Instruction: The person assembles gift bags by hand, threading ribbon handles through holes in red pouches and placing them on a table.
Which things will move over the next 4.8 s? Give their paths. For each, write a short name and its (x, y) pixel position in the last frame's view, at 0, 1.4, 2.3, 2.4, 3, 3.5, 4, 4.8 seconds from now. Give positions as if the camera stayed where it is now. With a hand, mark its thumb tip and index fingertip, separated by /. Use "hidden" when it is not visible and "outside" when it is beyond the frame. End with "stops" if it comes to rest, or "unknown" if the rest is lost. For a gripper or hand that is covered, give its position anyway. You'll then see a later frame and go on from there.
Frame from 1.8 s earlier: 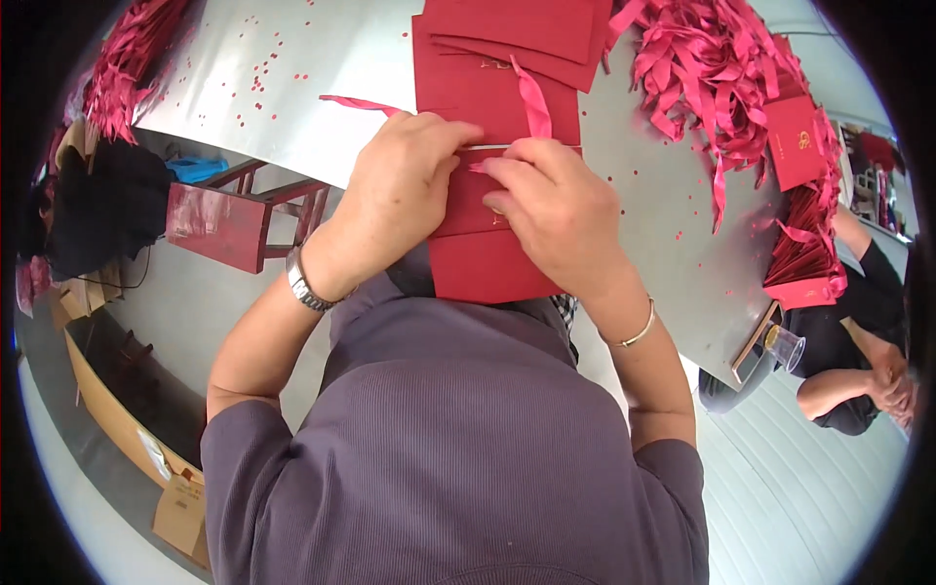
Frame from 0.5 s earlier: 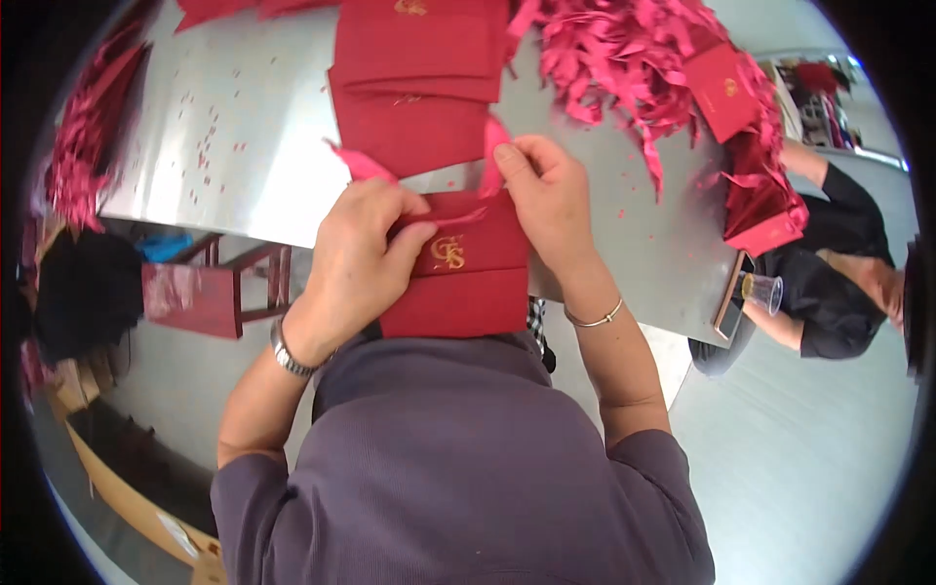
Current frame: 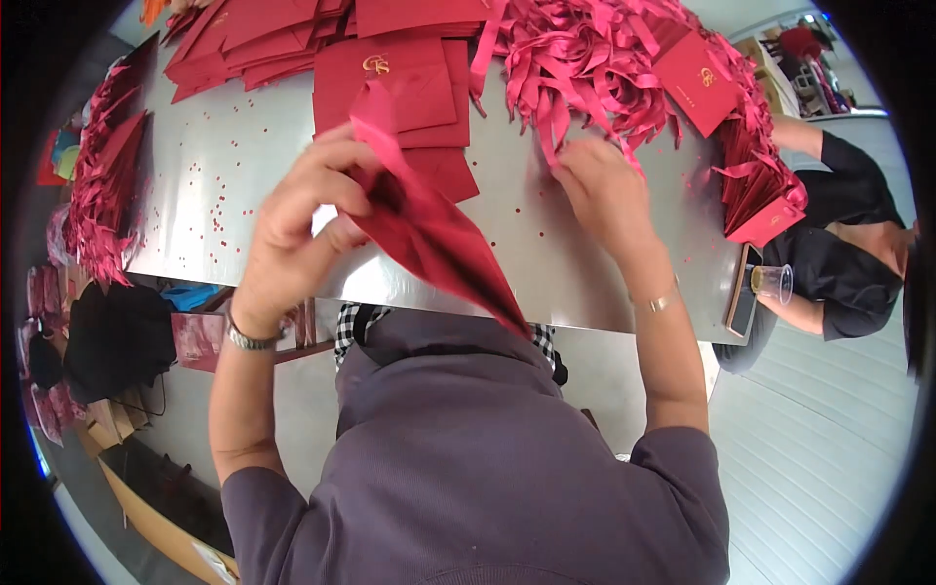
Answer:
red paper gift bag with gold logo: (436, 246) (401, 244) (409, 288) (408, 288) (415, 286) (413, 304) (403, 305) (404, 300)
pink ribbon handle: (377, 124) (320, 170) (343, 171) (343, 173) (345, 170) (353, 169) (342, 175) (335, 220)
pink ribbon handle: hidden (585, 254) (546, 293) (552, 294) (453, 228) (433, 230) (429, 235) (423, 246)
left hand: (358, 229)/(349, 213) (363, 204)/(345, 192) (393, 230)/(391, 210) (393, 231)/(393, 212) (392, 235)/(394, 212) (395, 240)/(398, 217) (389, 235)/(400, 231) (351, 289)/(343, 267)
right hand: (566, 174)/(567, 163) (543, 165)/(557, 160) (429, 228)/(433, 220) (431, 228)/(436, 223) (422, 225)/(429, 227) (416, 229)/(428, 230) (407, 255)/(404, 213) (432, 271)/(410, 206)

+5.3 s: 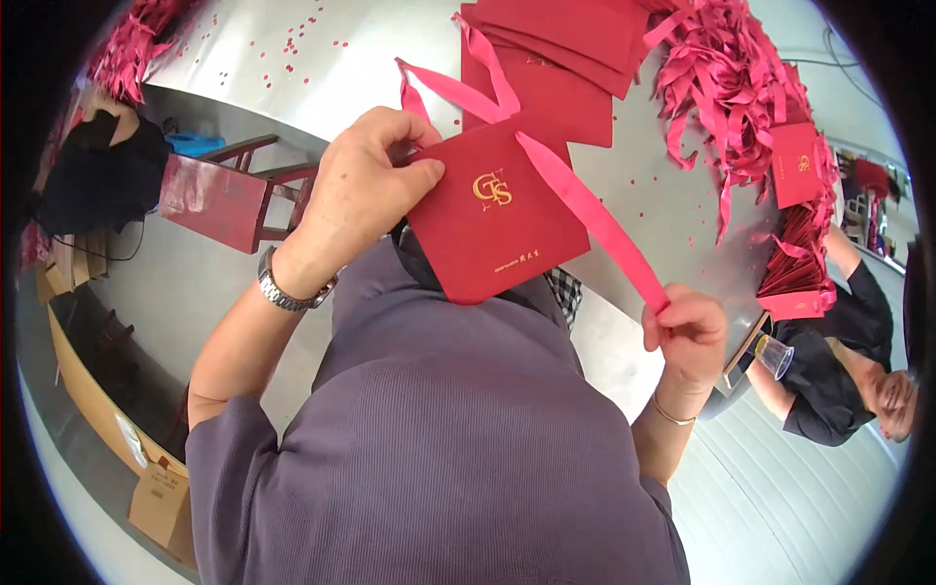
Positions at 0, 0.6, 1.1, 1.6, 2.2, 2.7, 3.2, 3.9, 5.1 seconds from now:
red paper gift bag with gold logo: (494, 208) (471, 213) (484, 229) (460, 190) (455, 206) (450, 217) (450, 209) (447, 216) (454, 208)
pink ribbon handle: (453, 91) (461, 95) (479, 88) (457, 62) (462, 69) (457, 67) (452, 67) (432, 69) (427, 53)
pink ribbon handle: (592, 216) (544, 155) (560, 157) (537, 123) (537, 126) (534, 124) (524, 126) (505, 112) (485, 139)
left hand: (430, 166)/(426, 150) (430, 167)/(449, 139) (469, 166)/(463, 155) (431, 149)/(434, 137) (430, 162)/(431, 143) (432, 154)/(434, 135) (420, 160)/(422, 144) (416, 157)/(419, 142) (415, 154)/(429, 130)
right hand: (651, 352)/(656, 297) (500, 215)/(504, 203) (508, 189)/(504, 185) (468, 163)/(477, 159) (461, 155)/(468, 155) (459, 161)/(473, 173) (452, 166)/(460, 166) (440, 149)/(448, 152) (438, 147)/(452, 124)

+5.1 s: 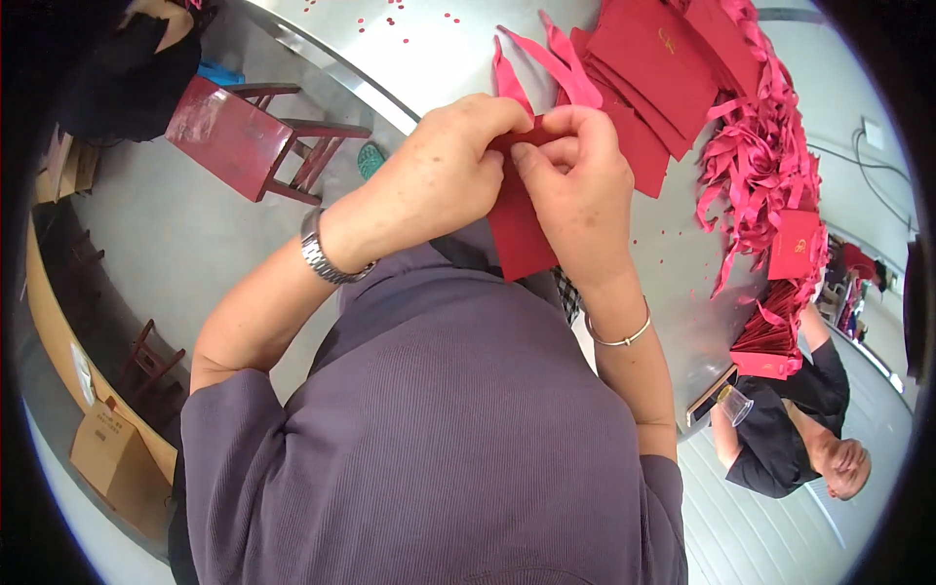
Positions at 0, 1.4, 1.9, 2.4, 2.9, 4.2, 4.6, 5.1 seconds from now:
red paper gift bag with gold logo: (519, 212) (535, 198) (541, 204) (532, 198) (539, 191) hidden hidden hidden
pink ribbon handle: (544, 61) (531, 77) (535, 76) (555, 99) (552, 80) hidden hidden hidden
pink ribbon handle: (567, 158) (554, 168) (564, 138) (531, 146) (535, 138) hidden hidden hidden
red paper gift bag with gold logo: (652, 66) (652, 66) (652, 66) (652, 66) (652, 66) (636, 57) (599, 128) (577, 156)
pink ribbon handle: hidden hidden hidden hidden hidden (695, 200) (691, 226) (655, 291)
left hand: (499, 150)/(519, 133) (461, 57)/(458, 55) (550, 151)/(548, 135) (541, 82)/(553, 75) (487, 84)/(477, 73) (597, 58)/(582, 5) (537, 154)/(541, 81) (568, 114)/(591, 72)
right hand: (519, 150)/(537, 133) (544, 250)/(621, 191) (539, 257)/(586, 198) (536, 257)/(581, 201) (538, 255)/(585, 200) (683, 204)/(708, 189) (665, 273)/(668, 264) (681, 244)/(705, 229)

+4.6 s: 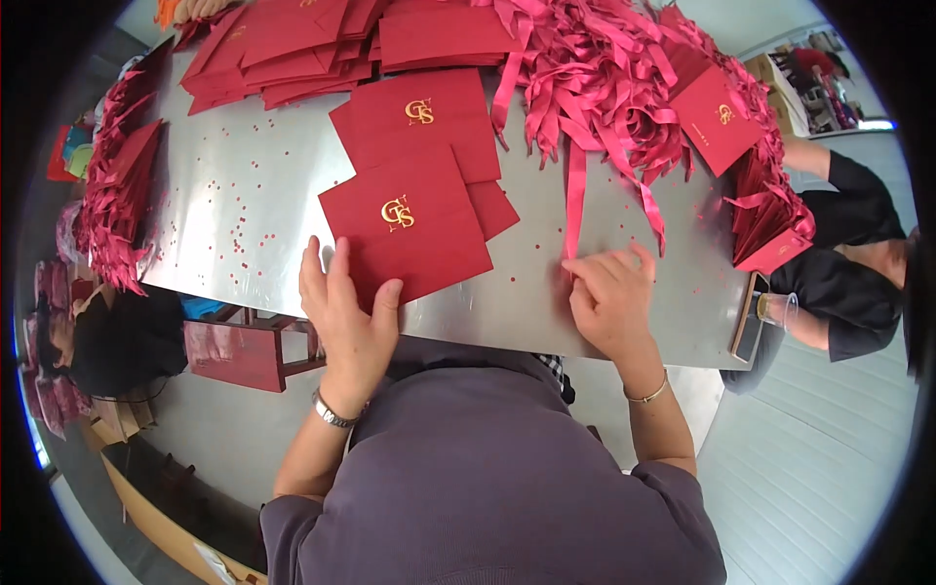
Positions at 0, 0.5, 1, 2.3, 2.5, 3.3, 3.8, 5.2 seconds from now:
red paper gift bag with gold logo: (407, 228) (418, 256) (435, 271) (464, 232) (468, 232) (466, 249) (462, 256) (422, 324)
pink ribbon handle: (573, 212) (595, 288) (589, 334) outside outside outside outside (529, 284)
left hand: (389, 280)/(342, 236) (390, 230)/(373, 187) (406, 257)/(392, 231) (429, 229)/(408, 198) (431, 228)/(412, 198) (430, 234)/(409, 200) (428, 233)/(407, 202) (403, 272)/(401, 250)
right hand: (581, 274)/(575, 265) (589, 228)/(602, 194) (537, 233)/(536, 220) unknown

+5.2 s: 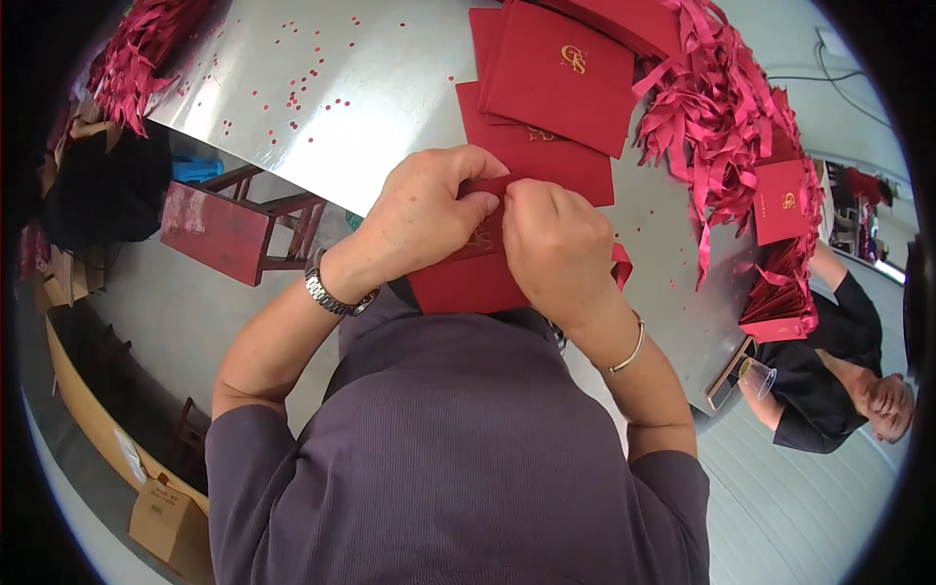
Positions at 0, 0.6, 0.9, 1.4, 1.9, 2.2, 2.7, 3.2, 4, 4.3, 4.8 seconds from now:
red paper gift bag with gold logo: (471, 260) (472, 255) (474, 251) (473, 245) (482, 247) (482, 248) (483, 244) (487, 253) (452, 264) (451, 262) (444, 266)
pink ribbon handle: (620, 266) (543, 210) (536, 213) (520, 205) (552, 229) (549, 232) (569, 241) (564, 243) (528, 212) (538, 214) (528, 201)
left hand: (487, 199)/(491, 175) (504, 178)/(515, 180) (505, 183)/(509, 179) (405, 138)/(413, 119) (416, 206)/(418, 184) (412, 208)/(414, 190) (413, 201)/(414, 185) (426, 213)/(427, 198) (424, 224)/(430, 208) (415, 227)/(425, 219) (419, 223)/(420, 207)
right hand: (513, 201)/(524, 207) (509, 205)/(534, 182) (504, 216)/(533, 180) (503, 226)/(534, 153) (564, 324)/(568, 312) (577, 337)/(577, 330) (689, 298)/(674, 288) (684, 240)/(682, 237) (469, 247)/(473, 232) (461, 238)/(465, 228) (445, 220)/(449, 222)

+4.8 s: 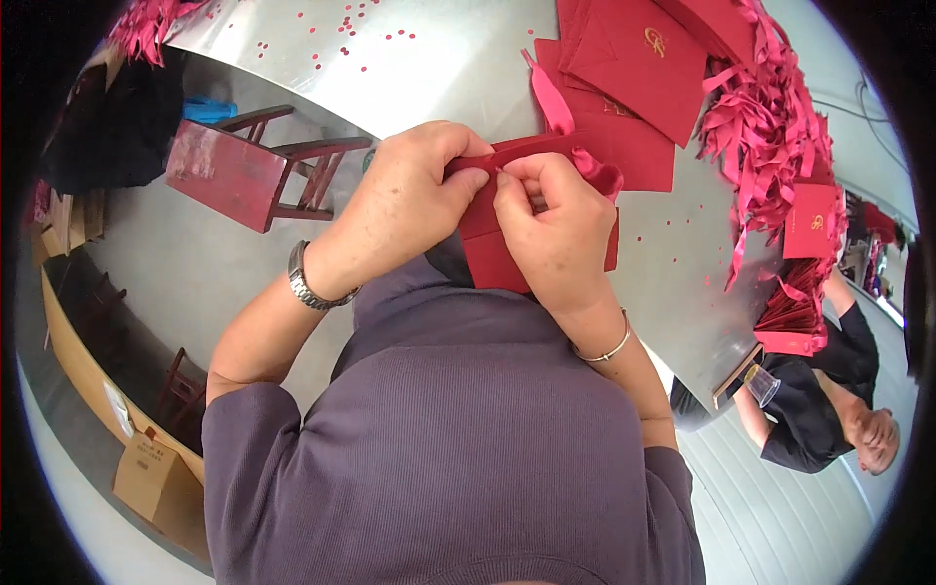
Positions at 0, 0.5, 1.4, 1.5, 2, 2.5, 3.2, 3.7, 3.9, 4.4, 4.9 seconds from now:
red paper gift bag with gold logo: (497, 227) (492, 245) (499, 234) (507, 233) (503, 216) (496, 217) (513, 228) (520, 236) (523, 244) (537, 227) (553, 201)
pink ribbon handle: (600, 173) (594, 176) (584, 148) (580, 141) (609, 160) (595, 154) (551, 93) (576, 116) (585, 135) (621, 170) (593, 149)
left hand: (476, 176)/(478, 159) (474, 174)/(472, 157) (466, 172)/(465, 159) (466, 170)/(464, 158) (464, 159)/(472, 150) (464, 158)/(472, 147) (491, 175)/(503, 163) (510, 166)/(528, 167) (505, 177)/(511, 172) (514, 159)/(515, 153) (487, 136)/(502, 123)
right hand: (506, 177)/(512, 180) (497, 179)/(505, 183) (492, 167)/(497, 170) (493, 167)/(496, 169) (520, 174)/(520, 168) (503, 166)/(508, 159) (510, 164)/(526, 139) (510, 180)/(536, 169) (507, 189)/(532, 177) (532, 195)/(550, 159) (535, 209)/(520, 177)

